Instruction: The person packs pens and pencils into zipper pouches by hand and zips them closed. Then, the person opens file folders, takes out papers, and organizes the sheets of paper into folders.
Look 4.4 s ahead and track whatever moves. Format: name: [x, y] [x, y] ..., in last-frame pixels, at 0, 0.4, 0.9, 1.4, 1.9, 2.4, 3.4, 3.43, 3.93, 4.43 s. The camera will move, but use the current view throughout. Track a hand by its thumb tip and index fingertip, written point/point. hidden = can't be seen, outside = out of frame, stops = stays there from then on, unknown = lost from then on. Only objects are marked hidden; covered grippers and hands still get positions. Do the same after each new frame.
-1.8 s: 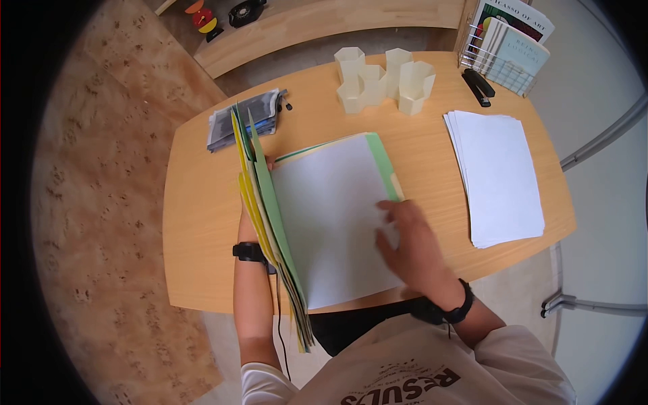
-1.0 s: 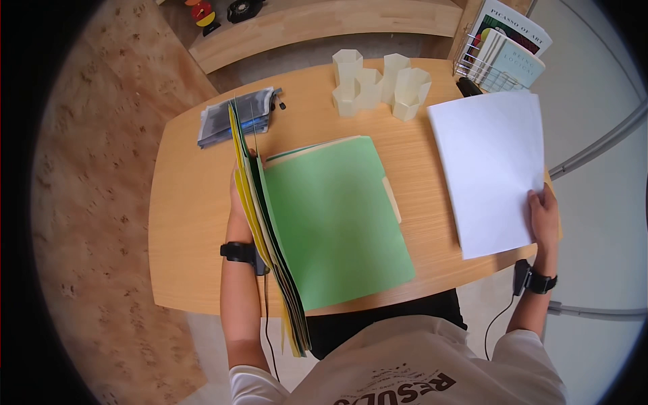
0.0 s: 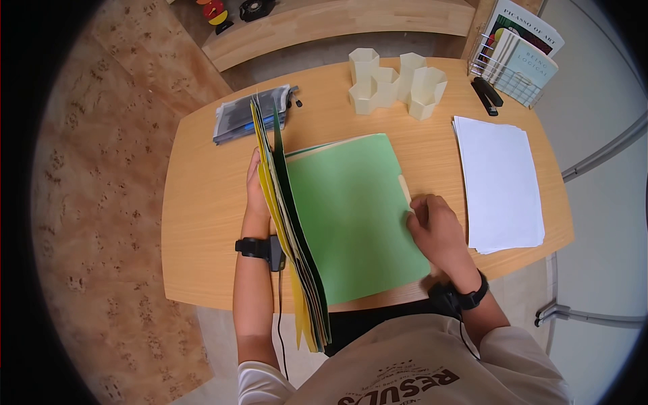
stack of colored file folders: [326, 221] [329, 217] [323, 219] [325, 221] [318, 222] [294, 224] [321, 221] [321, 221] [322, 222] [328, 218]
white paper sheet: hidden hidden hidden hidden [363, 181] [363, 181] [497, 182] [497, 182] [502, 181] hidden
left hand: [265, 159]/[271, 150] [266, 156]/[275, 142] [261, 156]/[274, 154] [260, 161]/[271, 148] [266, 152]/[276, 152] [270, 156]/[275, 155] [255, 161]/[267, 160] [255, 162]/[267, 160] [249, 157]/[264, 159] [270, 156]/[277, 158]
right hand: [412, 216]/[419, 207] [389, 236]/[382, 194] [398, 227]/[401, 208] [395, 232]/[396, 227] [353, 237]/[322, 188] [371, 228]/[378, 205] [534, 192]/[541, 195] [535, 192]/[543, 193] [413, 213]/[424, 213] [345, 243]/[346, 197]

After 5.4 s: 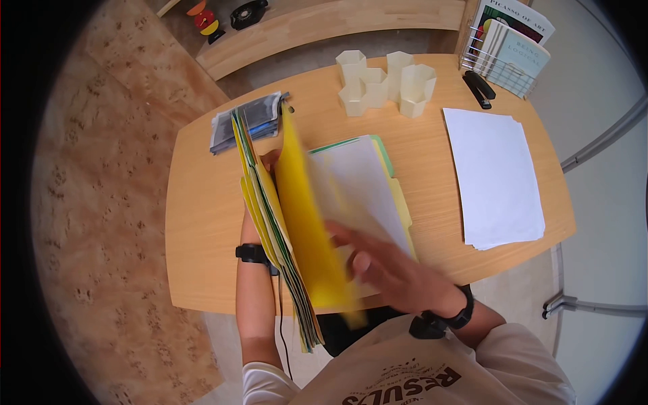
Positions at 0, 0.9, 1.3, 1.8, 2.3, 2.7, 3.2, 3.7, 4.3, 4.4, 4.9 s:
stack of colored file folders: [309, 225] [284, 228] [287, 228] [306, 230] [318, 226] [317, 225] [312, 223] [327, 226] [281, 230] stops
white paper sheet: [359, 192] [342, 225] [344, 225] [419, 198] [490, 175] [491, 176] hidden hidden hidden hidden hidden
left hand: [255, 161]/[266, 166] [257, 166]/[267, 171] [260, 166]/[268, 170] [258, 166]/[265, 172] [254, 165]/[261, 169] [253, 169]/[264, 163] [249, 166]/[271, 156] [253, 166]/[271, 156] [246, 184]/[263, 176] stops
right hand: [351, 255]/[339, 225] [384, 234]/[398, 220] [386, 235]/[396, 221] [483, 194]/[486, 182] [519, 183]/[526, 163] [405, 219]/[406, 200] [329, 285]/[315, 235] [396, 227]/[400, 208] [372, 245]/[375, 218] [400, 227]/[409, 212] [390, 229]/[403, 224]

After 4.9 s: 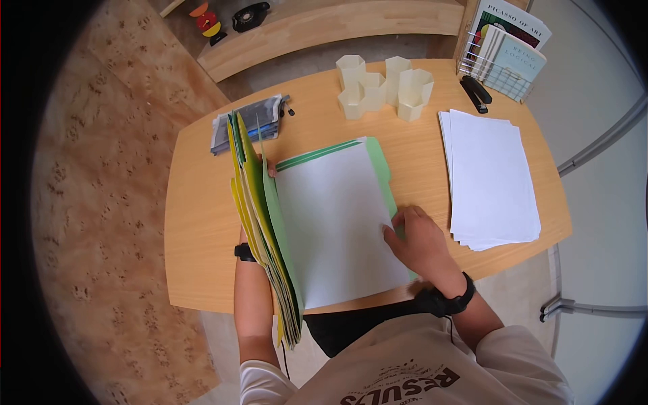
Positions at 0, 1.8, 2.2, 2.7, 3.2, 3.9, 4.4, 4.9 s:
stack of colored file folders: [279, 231] [302, 221] [296, 226] [297, 226] [282, 230] [296, 230] [299, 224] [308, 209]
white paper sheet: [338, 225] [491, 207] hidden hidden hidden hidden hidden hidden
white paper sheet: hidden hidden hidden [369, 169] [341, 218] [480, 171] [486, 174] hidden
left hand: [248, 180]/[263, 170] [253, 167]/[269, 151] [274, 175]/[288, 163] [269, 180]/[283, 171] [270, 179]/[284, 170] [273, 182]/[287, 173] [274, 178]/[288, 170] [269, 160]/[284, 152]
right hand: [387, 229]/[400, 225] [304, 313]/[280, 274] [401, 238]/[405, 221] [371, 231]/[373, 209] [385, 218]/[394, 199] [522, 188]/[521, 186] [401, 227]/[406, 216] [328, 300]/[315, 237]

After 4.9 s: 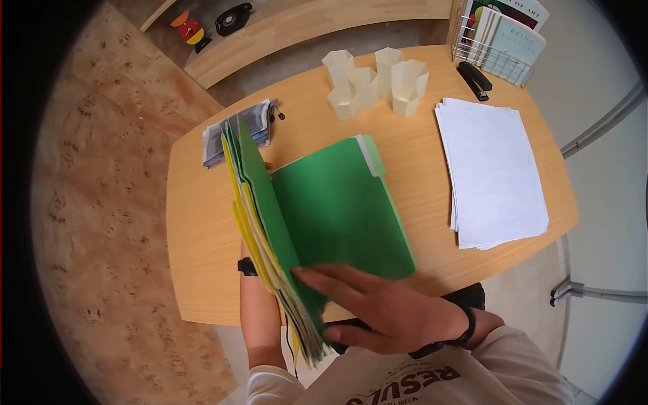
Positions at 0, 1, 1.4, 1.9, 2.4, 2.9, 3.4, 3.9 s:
stack of colored file folders: [304, 225] [282, 241] [293, 242] [308, 239] [344, 229] [343, 233] [304, 174] [320, 160]
yellow file folder: hidden hidden hidden hidden [344, 230] [341, 236] [302, 183] [319, 165]
white paper sheet: hidden [336, 214] [343, 220] [457, 170] [498, 179] hidden hidden hidden
left hand: [261, 172]/[277, 162] [252, 175]/[267, 165] [252, 179]/[267, 169] [254, 183]/[269, 173] [285, 181]/[276, 162] [285, 249]/[289, 235] [237, 255]/[218, 222] [260, 246]/[251, 215]
right hand: [328, 328]/[310, 265] [338, 304]/[320, 254] [391, 238]/[399, 222] [517, 187]/[521, 173] [436, 217]/[432, 198] [397, 238]/[412, 217] [391, 213]/[391, 176] [382, 201]/[385, 171]

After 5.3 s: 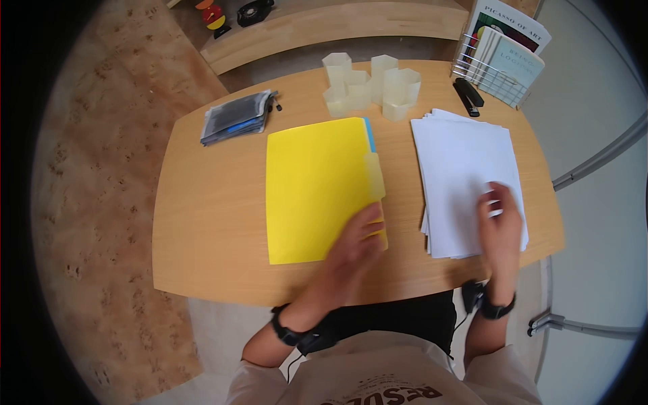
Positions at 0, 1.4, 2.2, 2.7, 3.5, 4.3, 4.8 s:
stack of colored file folders: [324, 189] [324, 189] [324, 189] [324, 189] [324, 189] [334, 190] [338, 194]
yellow file folder: [322, 189] [322, 189] [322, 189] [322, 189] [322, 189] [336, 190] [341, 196]
stack of white paper: [469, 182] [256, 140] [174, 176] [168, 166] [192, 213] [201, 223] [201, 223]
left hand: [380, 243]/[376, 206] [209, 222]/[210, 194] [129, 201]/[127, 188] [139, 204]/[139, 194] [168, 223]/[171, 225] [256, 227]/[255, 207] [256, 217]/[268, 209]
right hand: [481, 197]/[490, 188] [311, 218]/[316, 190] [181, 164]/[185, 134] [189, 160]/[185, 143] [206, 224]/[212, 218] [379, 175]/[384, 168] [384, 191]/[398, 185]

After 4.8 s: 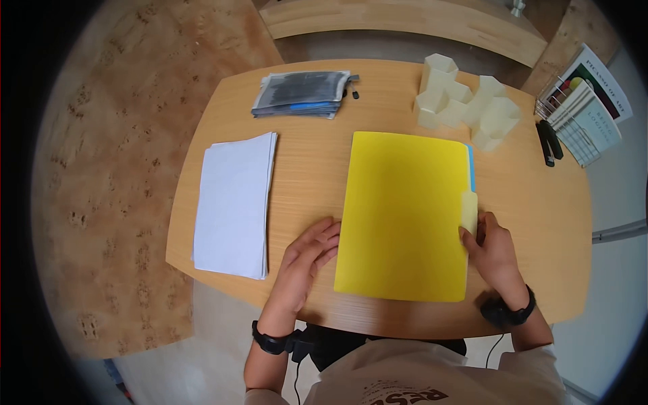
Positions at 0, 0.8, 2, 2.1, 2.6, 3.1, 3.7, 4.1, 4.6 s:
stack of colored file folders: [407, 215] [471, 234] [461, 231] [462, 232] [464, 232] [520, 183] stops
yellow file folder: [406, 215] [467, 236] [471, 229] [473, 230] [477, 228] [436, 222] [398, 227] [406, 225] [415, 226]
left hand: [321, 235]/[330, 220] [367, 191]/[395, 201] [390, 207]/[419, 199] [393, 208]/[418, 202] [395, 209]/[423, 208] [375, 207]/[416, 207] [266, 287]/[264, 248] [294, 268]/[291, 232] [363, 303]/[376, 273]
right hand: [463, 231]/[477, 227] [530, 234]/[537, 226] [524, 222]/[521, 230] [524, 221]/[521, 231] [542, 208]/[539, 225] [453, 269]/[418, 195] [515, 221]/[528, 207] [517, 228]/[528, 218] [521, 236]/[528, 218]

